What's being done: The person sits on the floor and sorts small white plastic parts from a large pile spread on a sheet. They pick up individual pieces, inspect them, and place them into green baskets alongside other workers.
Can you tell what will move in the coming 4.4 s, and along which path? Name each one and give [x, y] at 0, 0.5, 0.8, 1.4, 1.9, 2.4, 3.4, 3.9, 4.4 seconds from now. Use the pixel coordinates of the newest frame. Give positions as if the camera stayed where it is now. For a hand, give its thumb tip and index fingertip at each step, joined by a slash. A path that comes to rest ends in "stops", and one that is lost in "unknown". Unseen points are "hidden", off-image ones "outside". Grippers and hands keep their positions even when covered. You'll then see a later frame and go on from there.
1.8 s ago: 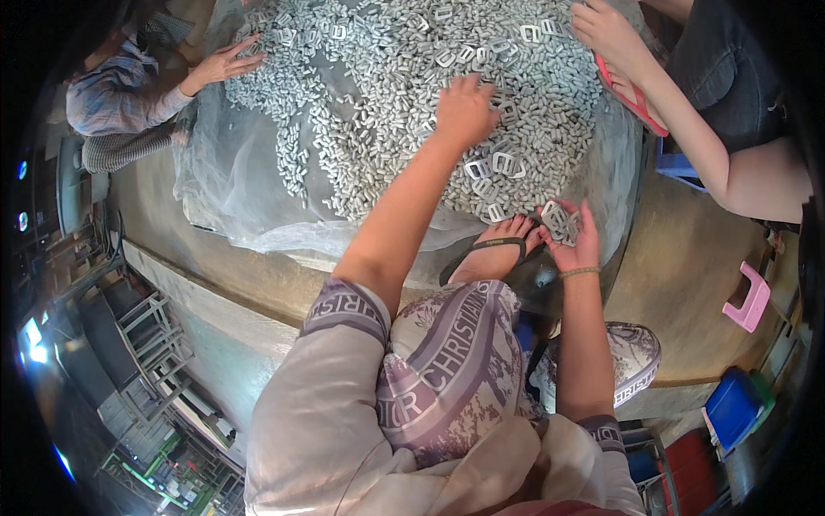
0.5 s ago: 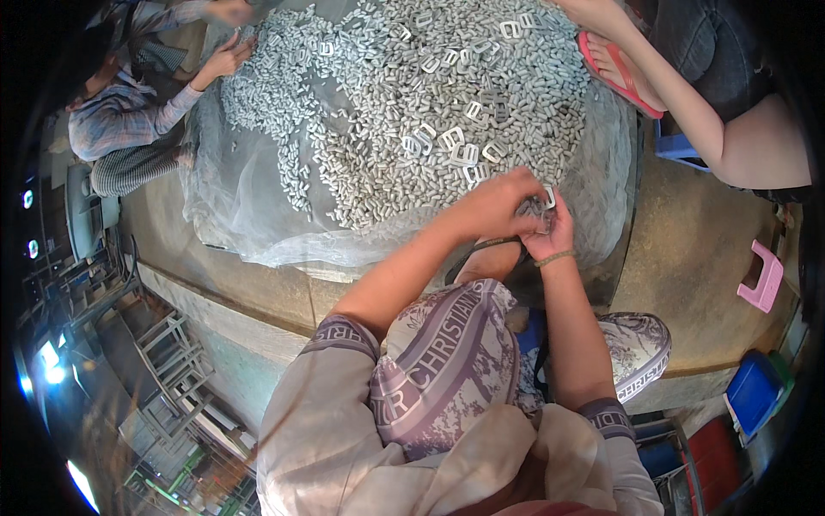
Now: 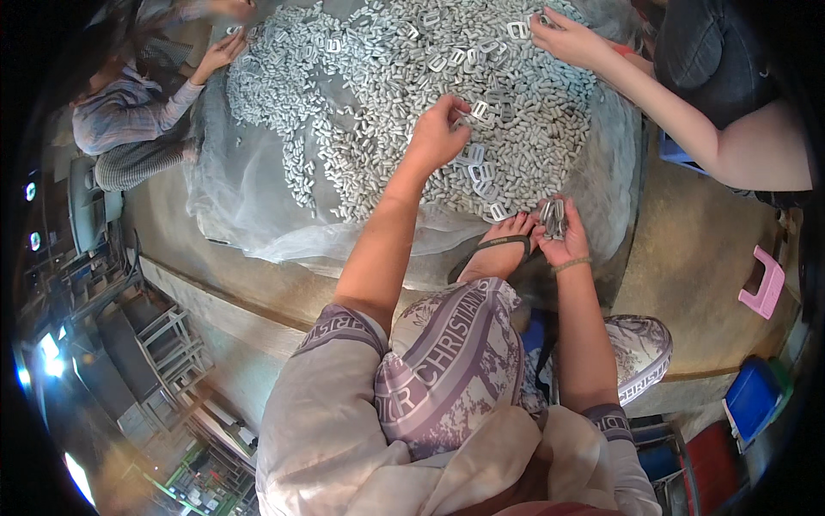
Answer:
bunch of metal buckles: [554, 218] [554, 217] [552, 217] [554, 216] [533, 194] [487, 158] hidden hidden hidden
bunch of metal buckles: hidden hidden hidden hidden hidden hidden hidden [511, 203] [542, 218]
small stack of metal buckles: [462, 119] [441, 127] [458, 175] [478, 177] [499, 164] hidden hidden hidden hidden
left hand: [470, 134]/[465, 118] [452, 135]/[445, 123] [462, 188]/[460, 165] [472, 188]/[483, 164] [507, 175]/[506, 159] [466, 139]/[493, 135] [419, 104]/[423, 99] [492, 220]/[493, 197] [496, 162]/[483, 149]
right hand: [566, 200]/[556, 197] [567, 196]/[555, 195] [567, 197]/[556, 195] [569, 195]/[555, 193] [555, 179]/[542, 174] [489, 159]/[520, 135] [537, 212]/[544, 201] [516, 208]/[517, 193] [548, 195]/[541, 201]

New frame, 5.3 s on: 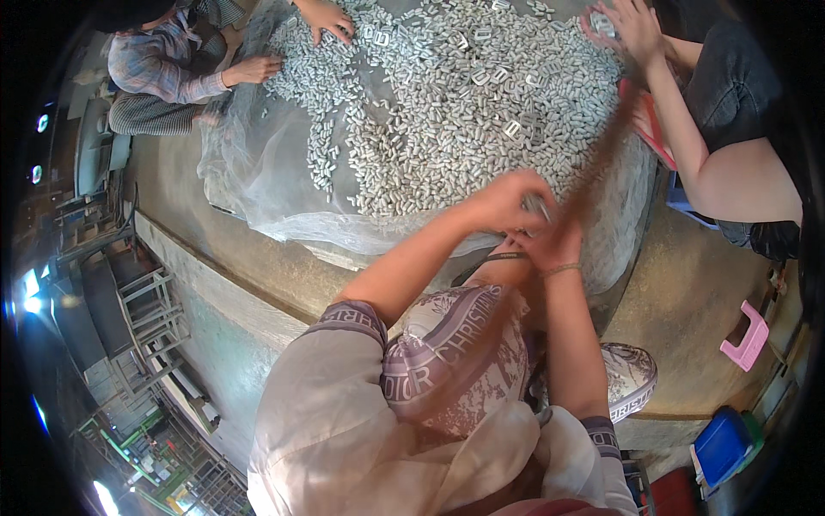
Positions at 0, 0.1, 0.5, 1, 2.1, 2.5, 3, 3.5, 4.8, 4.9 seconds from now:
bunch of metal buckles: [554, 221] [555, 218] [565, 234] [562, 237] [573, 243] [570, 239] [549, 217] [563, 240] [550, 218] [545, 217]
small stack of metal buckles: hidden hidden hidden hidden hidden [541, 163] [524, 150] [531, 189] [516, 153] [511, 154]
left hand: [538, 212]/[546, 192] [552, 221]/[563, 200] [450, 99]/[439, 75] [498, 99]/[480, 80] [534, 138]/[531, 106] [530, 173]/[538, 158] [531, 163]/[533, 150] [526, 205]/[541, 172] [523, 166]/[514, 150] [519, 170]/[513, 156]
right hand: [565, 200]/[541, 192] [572, 204]/[555, 192] [580, 221]/[572, 208] [579, 222]/[571, 213] [587, 229]/[582, 222] [583, 223]/[574, 218] [536, 206]/[544, 203] [576, 219]/[566, 216] [577, 207]/[561, 190] [573, 206]/[556, 190]

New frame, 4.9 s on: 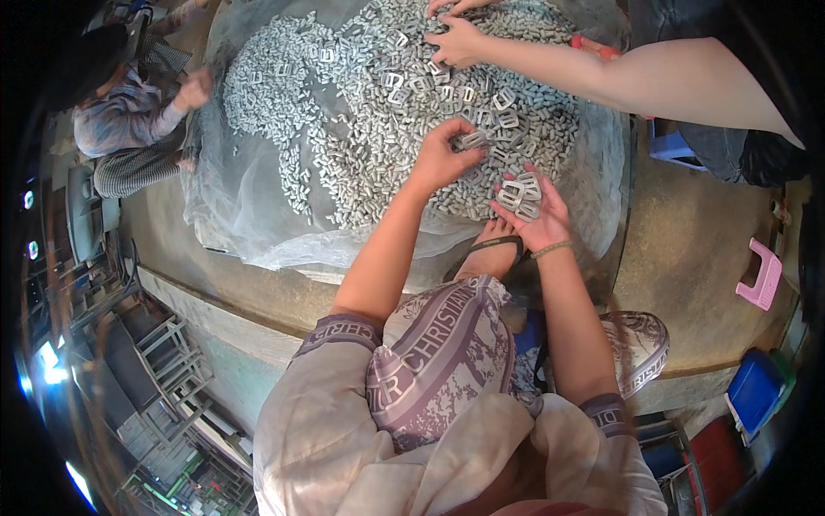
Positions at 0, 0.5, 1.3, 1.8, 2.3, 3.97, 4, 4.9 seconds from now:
bunch of metal buckles: [520, 196] [524, 203] [525, 200] [507, 177] [463, 37] hidden hidden hidden
bunch of metal buckles: hidden hidden hidden hidden hidden [529, 146] [529, 145] [545, 179]
small stack of metal buckles: [470, 141] [432, 161] hidden hidden hidden hidden hidden hidden
left hand: [482, 155]/[473, 142] [442, 173]/[440, 155] [469, 191]/[469, 169] [512, 163]/[518, 147] [420, 12]/[467, 2] [478, 115]/[474, 93] [477, 115]/[473, 93] [493, 119]/[495, 109]
right hand: [546, 179]/[526, 166] [545, 186]/[528, 173] [546, 185]/[530, 172] [527, 161]/[521, 145] [590, 182]/[596, 167] [525, 156]/[538, 143] [525, 156]/[539, 142] [552, 164]/[538, 154]

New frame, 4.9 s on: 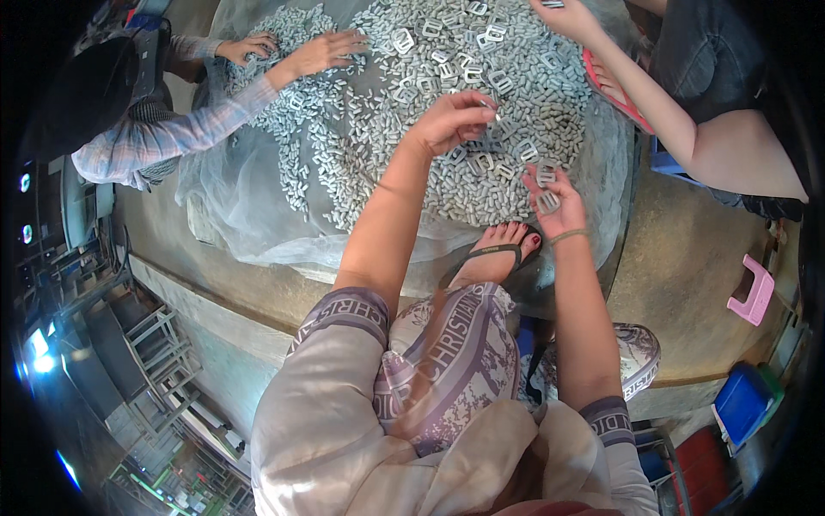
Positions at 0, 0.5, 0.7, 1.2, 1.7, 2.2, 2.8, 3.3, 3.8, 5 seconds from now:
bunch of metal buckles: [547, 188] [545, 203] [546, 207] [542, 202] [551, 207] [548, 209] [543, 214] [541, 210] [538, 207] [579, 227]
left hand: [500, 126]/[503, 116] [499, 157]/[510, 117] [495, 150]/[509, 123] [507, 134]/[525, 132] [523, 157]/[524, 141] [495, 176]/[500, 145] [447, 156]/[437, 134] [477, 157]/[474, 134] [476, 189]/[483, 163] [403, 127]/[401, 109]
right hand: [555, 175]/[542, 163] [560, 179]/[546, 182] [562, 183]/[549, 187] [561, 183]/[543, 180] [564, 192]/[551, 183] [558, 194]/[548, 184] [555, 195]/[544, 187] [553, 192]/[540, 183] [554, 191]/[537, 182] [598, 212]/[585, 194]

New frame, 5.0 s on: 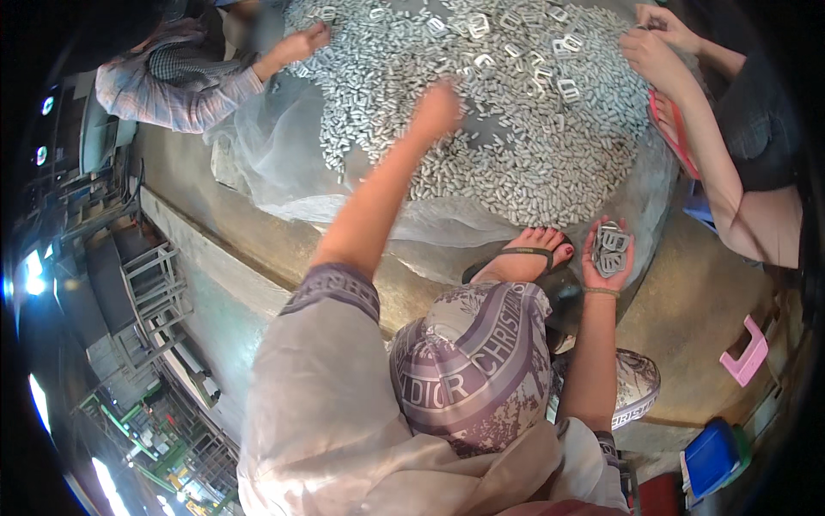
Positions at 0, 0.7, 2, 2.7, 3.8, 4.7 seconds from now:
bunch of metal buckles: [610, 248] [611, 250] [614, 253] [597, 245] [584, 246] [571, 206]
left hand: [460, 109]/[460, 91] [549, 197]/[561, 176] [499, 71]/[468, 41] [575, 129]/[571, 95] [531, 159]/[540, 128] [578, 171]/[578, 160]
right hand: [631, 238]/[623, 218] [634, 236]/[622, 215] [635, 238]/[622, 219] [618, 230]/[603, 211] [606, 231]/[593, 215] [593, 184]/[577, 167]

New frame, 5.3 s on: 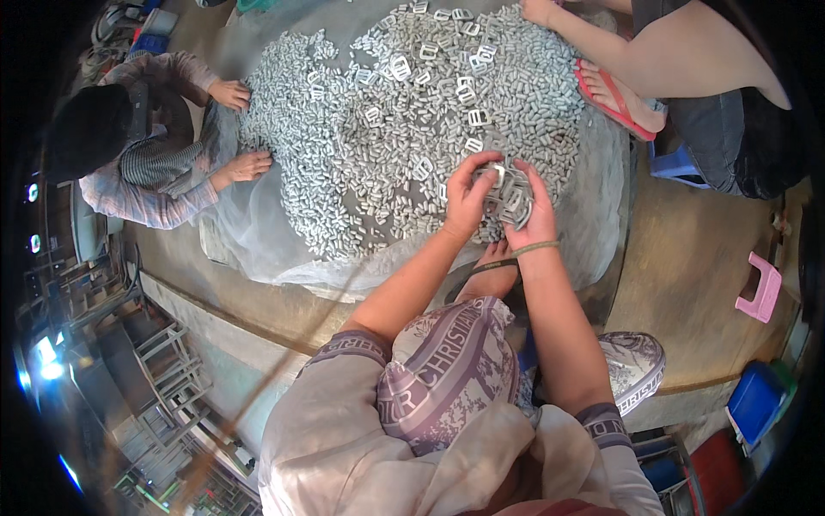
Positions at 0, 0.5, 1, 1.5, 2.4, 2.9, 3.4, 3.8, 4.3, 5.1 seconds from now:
bunch of metal buckles: [508, 193] [480, 164] hidden hidden hidden hidden hidden hidden hidden hidden
bunch of metal buckles: hidden hidden hidden [523, 199] [530, 213] [549, 225] [550, 228] [538, 224] [545, 229] [523, 234]
metal buckle: hidden [522, 159] [522, 159] [522, 159] [522, 159] [520, 156] [523, 199] hidden hidden hidden
metal buckle: hidden hidden hidden hidden hidden hidden [446, 192] [446, 192] [452, 196] [461, 203]
left hand: [490, 172]/[492, 152] [453, 143]/[480, 135] outside [478, 133]/[476, 115] [494, 190]/[495, 162] [512, 176]/[515, 153] [509, 201]/[523, 184] [529, 237]/[543, 206] [483, 176]/[479, 163] [472, 219]/[467, 193]
right hand: [530, 171]/[514, 162] [544, 176]/[543, 158] [559, 220]/[553, 213] [514, 206]/[522, 187] [521, 216]/[522, 205] [552, 206]/[549, 207] [562, 206]/[545, 196] [555, 202]/[539, 191] [565, 217]/[548, 206] [535, 217]/[519, 209]

